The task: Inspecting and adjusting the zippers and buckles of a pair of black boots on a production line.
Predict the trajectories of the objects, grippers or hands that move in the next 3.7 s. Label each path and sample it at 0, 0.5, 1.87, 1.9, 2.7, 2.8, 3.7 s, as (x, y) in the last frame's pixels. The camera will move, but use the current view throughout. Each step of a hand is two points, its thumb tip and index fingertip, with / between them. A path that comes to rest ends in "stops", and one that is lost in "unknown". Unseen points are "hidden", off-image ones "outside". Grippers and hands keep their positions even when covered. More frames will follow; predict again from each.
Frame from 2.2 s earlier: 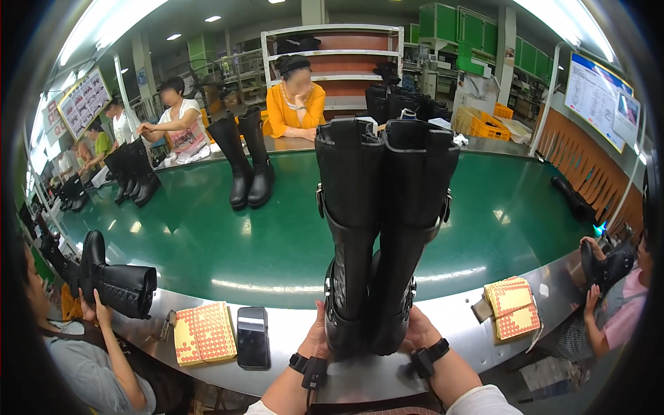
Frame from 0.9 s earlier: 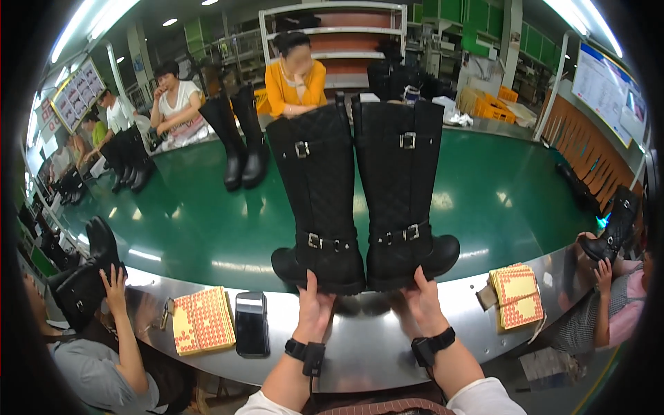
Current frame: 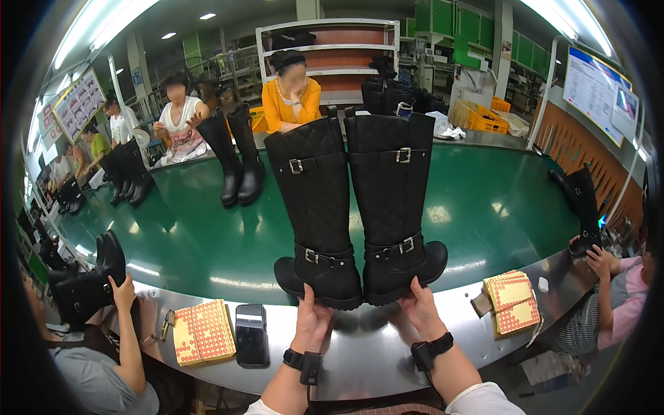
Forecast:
tall black buckled boot: (315, 213) (312, 236) (266, 231) (266, 231) (364, 254) (386, 249) (380, 197)
tall black buckled boot: (392, 210) (367, 233) (333, 222) (334, 222) (430, 296) (437, 282) (419, 200)
left hand: (305, 286)/(308, 273) (312, 290)/(340, 277) (363, 305)/(381, 299) (364, 306)/(381, 300) (362, 320)/(385, 317) (385, 315)/(411, 319) (341, 299)/(339, 299)
right hand: (415, 277)/(405, 268) (382, 302)/(396, 267) (326, 280)/(339, 230) (326, 280)/(342, 231) (416, 344)/(407, 321) (422, 324)/(413, 296) (399, 274)/(415, 241)

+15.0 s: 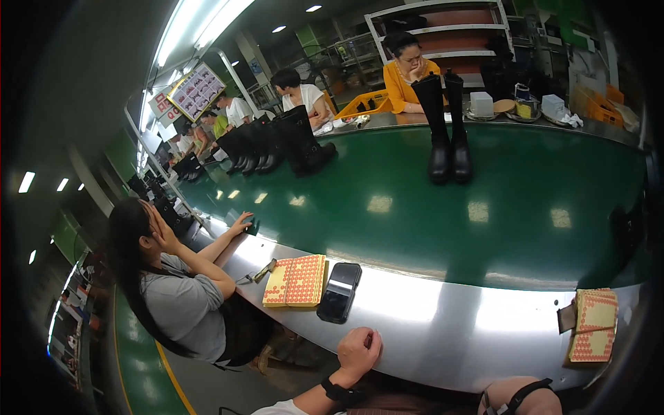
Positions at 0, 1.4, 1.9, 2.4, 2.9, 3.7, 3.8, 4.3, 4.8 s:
left hand: (376, 332)/(372, 337) (372, 335)/(363, 347) stops

